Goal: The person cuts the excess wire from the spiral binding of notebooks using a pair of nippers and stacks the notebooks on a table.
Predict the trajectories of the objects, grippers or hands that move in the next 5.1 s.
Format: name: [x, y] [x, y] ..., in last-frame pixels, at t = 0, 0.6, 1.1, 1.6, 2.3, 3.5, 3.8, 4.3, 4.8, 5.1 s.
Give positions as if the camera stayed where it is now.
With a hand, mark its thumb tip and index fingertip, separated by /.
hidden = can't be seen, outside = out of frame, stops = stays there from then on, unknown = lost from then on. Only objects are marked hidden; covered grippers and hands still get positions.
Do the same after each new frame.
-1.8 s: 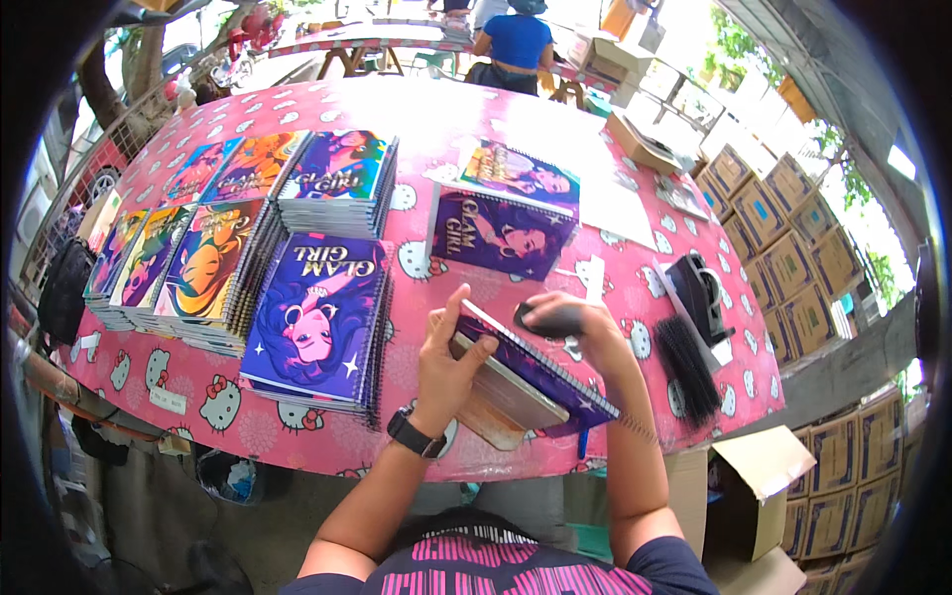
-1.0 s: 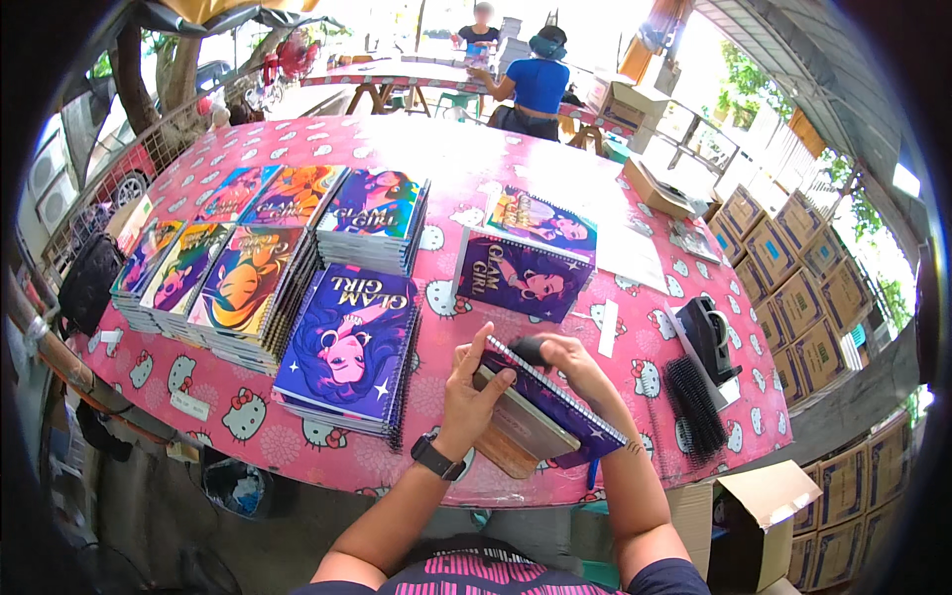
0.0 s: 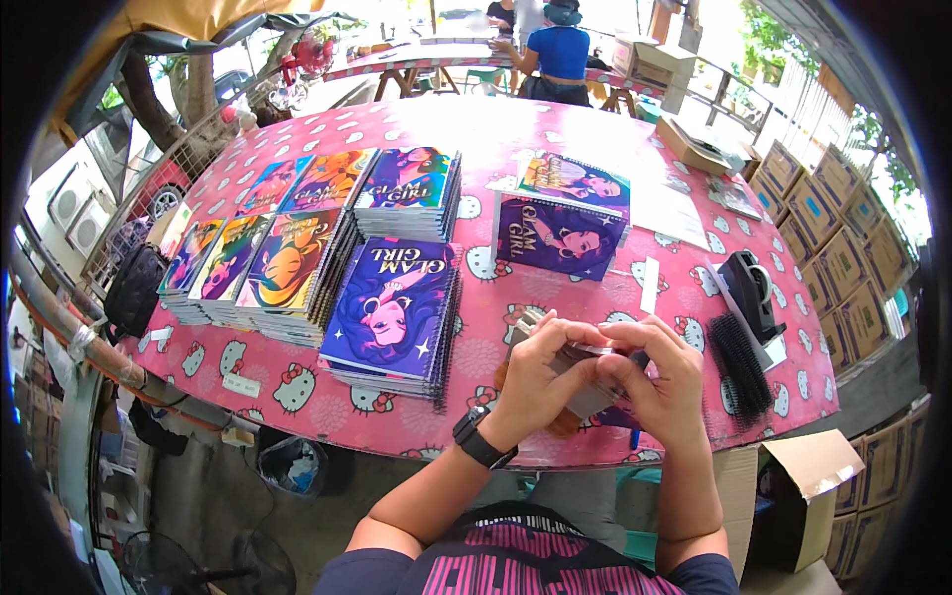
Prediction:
purple Glam Girl notebook: [589, 366] [383, 278] [386, 300] stops
purple Glam Girl notebook: [558, 238] [558, 238] [570, 243] [596, 319] [597, 328] [614, 315] [615, 310] [567, 351] [584, 347] [588, 342]
left hand: [603, 363]/[595, 343] [324, 309]/[307, 294] [330, 336]/[310, 313] [520, 288]/[513, 247] [526, 286]/[517, 245] [566, 268]/[563, 225] [576, 259]/[572, 211] [522, 320]/[464, 251] [556, 333]/[565, 307] [558, 326]/[563, 309]
right hand: [596, 363]/[603, 330] [639, 261]/[641, 240] [623, 244]/[620, 228] [661, 361]/[672, 330] [645, 386]/[652, 371] [644, 376]/[649, 359] [633, 383]/[645, 357] [614, 395]/[642, 354] [623, 349]/[630, 324] [628, 365]/[665, 326]

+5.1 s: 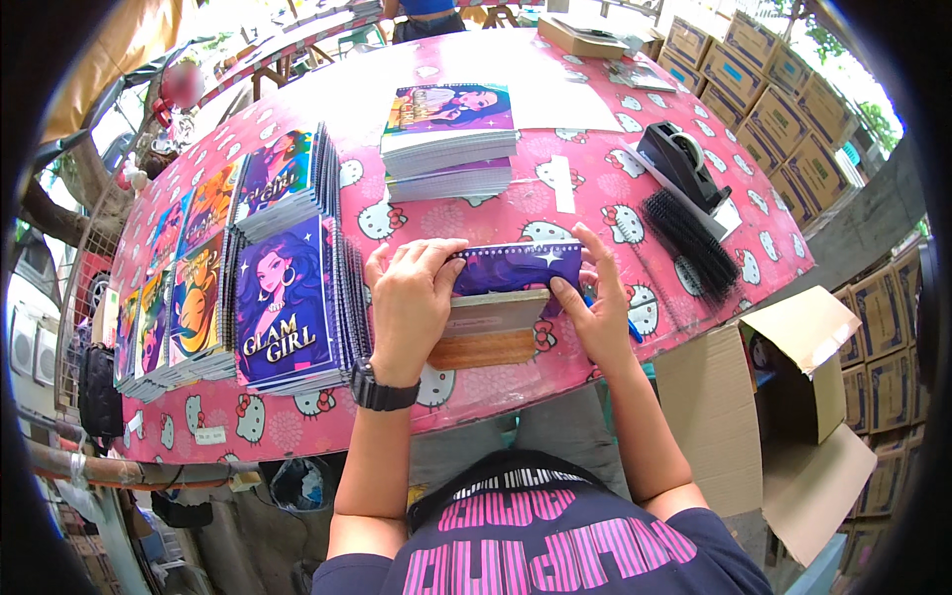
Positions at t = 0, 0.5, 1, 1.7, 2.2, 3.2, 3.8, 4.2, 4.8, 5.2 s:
purple Glam Girl notebook: [498, 269] [475, 283] [498, 271] [490, 281] [497, 288] [501, 283] [503, 266] [513, 265] [504, 302] [469, 305]
blue-handled nippers: [632, 329] [632, 329] [632, 329] [666, 343] [573, 344] [555, 322] [555, 329] [651, 301] hidden hidden
left hand: [457, 264]/[457, 243] [424, 297]/[420, 260] [479, 260]/[481, 244] [480, 315]/[496, 297] [474, 287]/[481, 249] [499, 270]/[492, 269] [499, 248]/[495, 248] [499, 250]/[497, 246] [496, 321]/[494, 316] [503, 334]/[499, 331]
right hand: [552, 280]/[582, 224] [546, 289]/[550, 250] [559, 255]/[555, 236] [644, 326]/[637, 307] [545, 318]/[543, 297] [531, 303]/[537, 300] [538, 306]/[547, 299] [633, 294]/[634, 296] [575, 295]/[568, 266] [526, 323]/[524, 310]

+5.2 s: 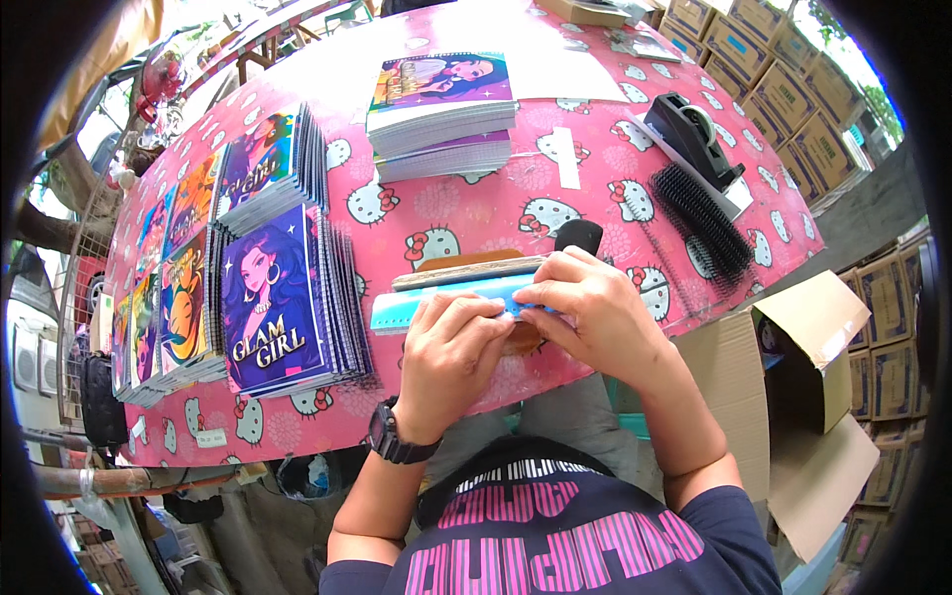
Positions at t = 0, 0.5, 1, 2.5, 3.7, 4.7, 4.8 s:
purple Glam Girl notebook: [469, 297] [466, 299] [520, 268] [440, 287] [426, 282] [496, 288] [496, 289]
black spiral wire coil: hidden hidden hidden [689, 284] [646, 309] [634, 294] [636, 295]
left hand: [506, 328]/[502, 326] [509, 329]/[505, 329] [522, 269]/[525, 239] [550, 300]/[555, 292] [581, 293]/[572, 262] [531, 296]/[516, 275] [533, 297]/[517, 273]
right hand: [531, 317]/[530, 302] [539, 303]/[542, 289] [649, 244]/[649, 231] [592, 304]/[579, 287] [586, 273]/[597, 231] [613, 248]/[567, 252] [617, 236]/[573, 243]

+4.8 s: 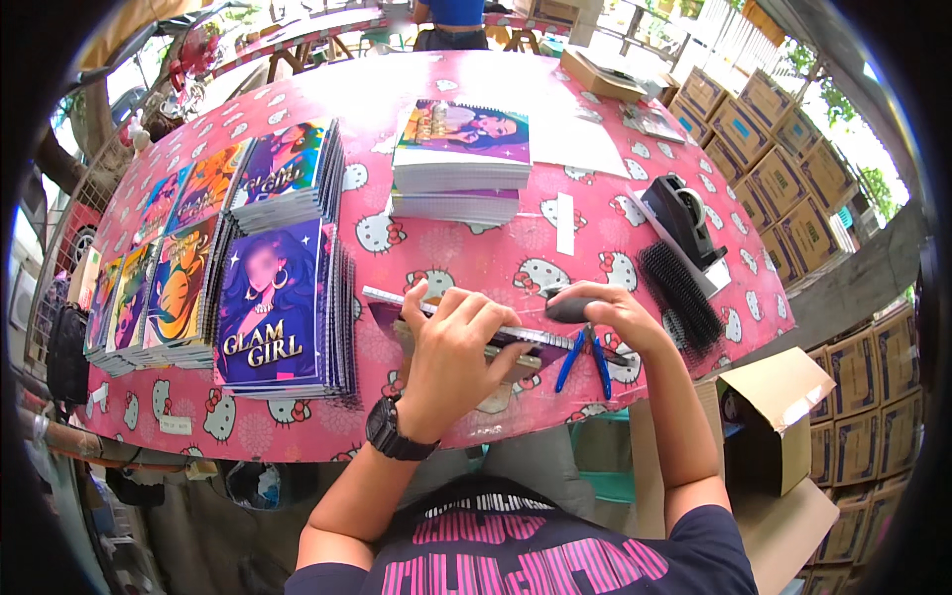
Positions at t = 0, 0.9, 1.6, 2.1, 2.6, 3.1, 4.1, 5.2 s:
purple Glam Girl notebook: [491, 335] [418, 321] [489, 337] [479, 331] [506, 334] [508, 334] [523, 341] [229, 271]
black rubber pad: [571, 306] [562, 328] [541, 320] [529, 307] [531, 293] [532, 301] [501, 290] [501, 290]
black spiral wire coil: [613, 356] [625, 370] [604, 356] [560, 349] [549, 341] [544, 339] [525, 335] [211, 222]
left hand: [522, 347]/[512, 324] [543, 352]/[535, 335] [515, 352]/[506, 310] [478, 340]/[441, 265] [436, 320]/[413, 280] [417, 309]/[416, 281] [456, 319]/[455, 294] [82, 199]/[115, 186]
right hand: [604, 303]/[562, 304] [610, 318]/[561, 310] [569, 319]/[550, 315] [536, 314]/[514, 305] [556, 315]/[523, 304] [524, 304]/[493, 301] [536, 302]/[532, 260] [554, 349]/[601, 266]

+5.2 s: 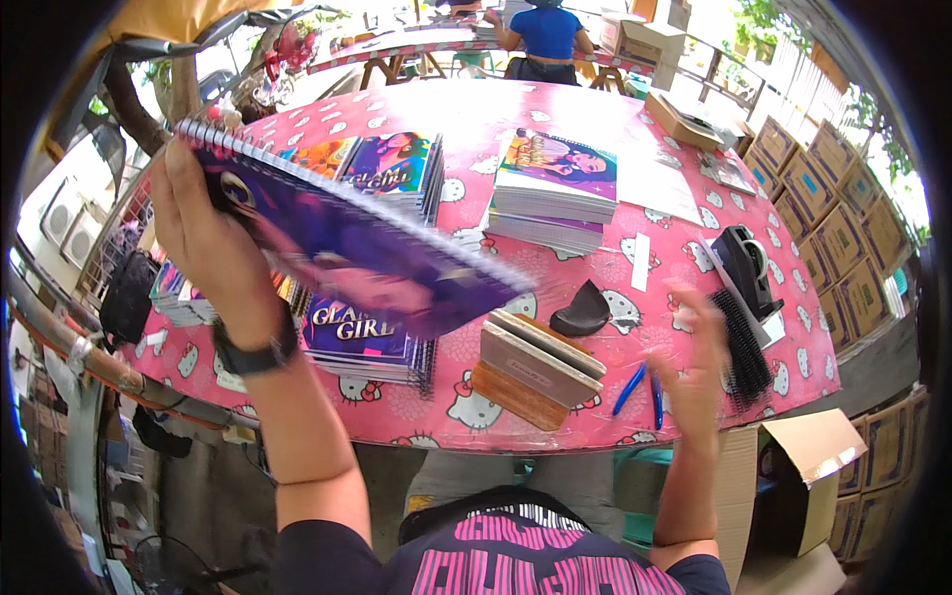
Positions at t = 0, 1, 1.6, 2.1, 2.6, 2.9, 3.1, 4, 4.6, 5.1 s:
purple Glam Girl notebook: [350, 245] [372, 295] hidden hidden hidden hidden hidden hidden hidden hidden
stack of purple spiral notebooks: [367, 345] [367, 345] [396, 317] [404, 326] stops
blue-handled nippers: [643, 387] [643, 387] [643, 387] [643, 387] [643, 387] [643, 394] [606, 397] [444, 427] [445, 424] [453, 423]
black spiral wire coil: [354, 198] [426, 305] hidden hidden hidden hidden hidden hidden hidden hidden
left hand: [224, 145]/[252, 146] [264, 340]/[270, 316] [297, 353]/[340, 325] [293, 318]/[324, 302] [299, 317]/[317, 301] [340, 385]/[333, 379] [417, 412]/[383, 414] [401, 418]/[389, 412] [400, 421]/[392, 416] [408, 426]/[397, 416]
right hand: [622, 363]/[669, 296] [546, 253]/[548, 237] [493, 257]/[470, 260] [484, 259]/[478, 259] [582, 365]/[626, 326] [620, 407]/[663, 368] [617, 400]/[620, 367] [455, 431]/[467, 408] [458, 441]/[473, 412] [467, 436]/[477, 407]

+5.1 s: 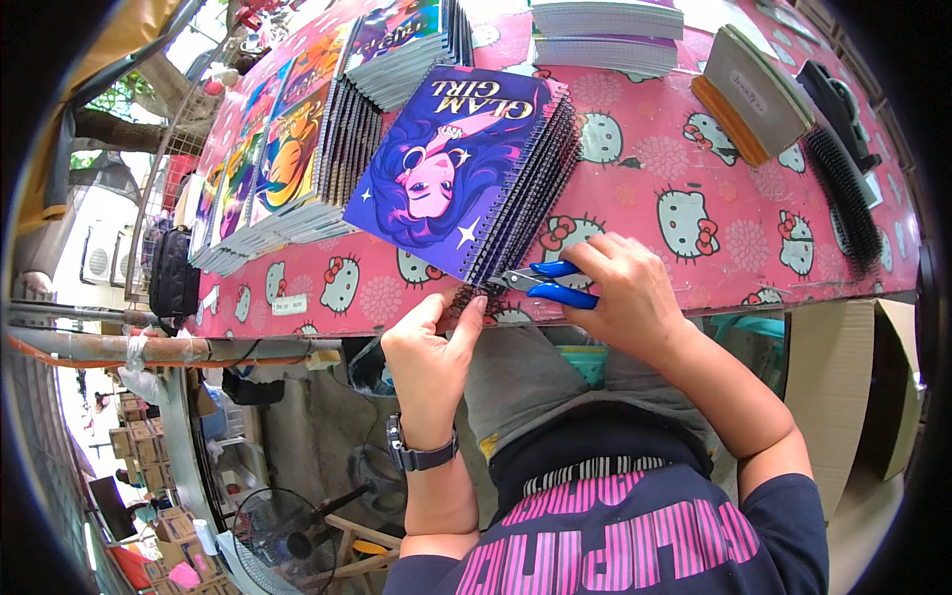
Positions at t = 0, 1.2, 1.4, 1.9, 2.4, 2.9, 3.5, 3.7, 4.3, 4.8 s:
blue-handled nippers: [544, 283] [550, 285] [540, 290] [546, 288] [550, 289] [539, 294] [533, 290] [546, 288] [550, 284] [526, 312]
black wire offcuts: [460, 305] [471, 308] [473, 308] [468, 301] [466, 323] [467, 325] [477, 313] [477, 314] [483, 316] [556, 355]
left hand: [484, 301]/[469, 290] [488, 304]/[473, 292] [490, 304]/[475, 292] [490, 297]/[478, 292] [493, 301]/[481, 291] [490, 305]/[479, 292] [494, 303]/[484, 295] [493, 306]/[485, 297] [497, 305]/[483, 300] [534, 329]/[563, 322]
right hand: [562, 304]/[571, 262] [566, 302]/[577, 266] [559, 307]/[568, 273] [571, 309]/[572, 268] [570, 307]/[581, 275] [565, 317]/[566, 278] [564, 308]/[563, 274] [571, 307]/[575, 273] [582, 296]/[583, 267] [554, 315]/[536, 283]

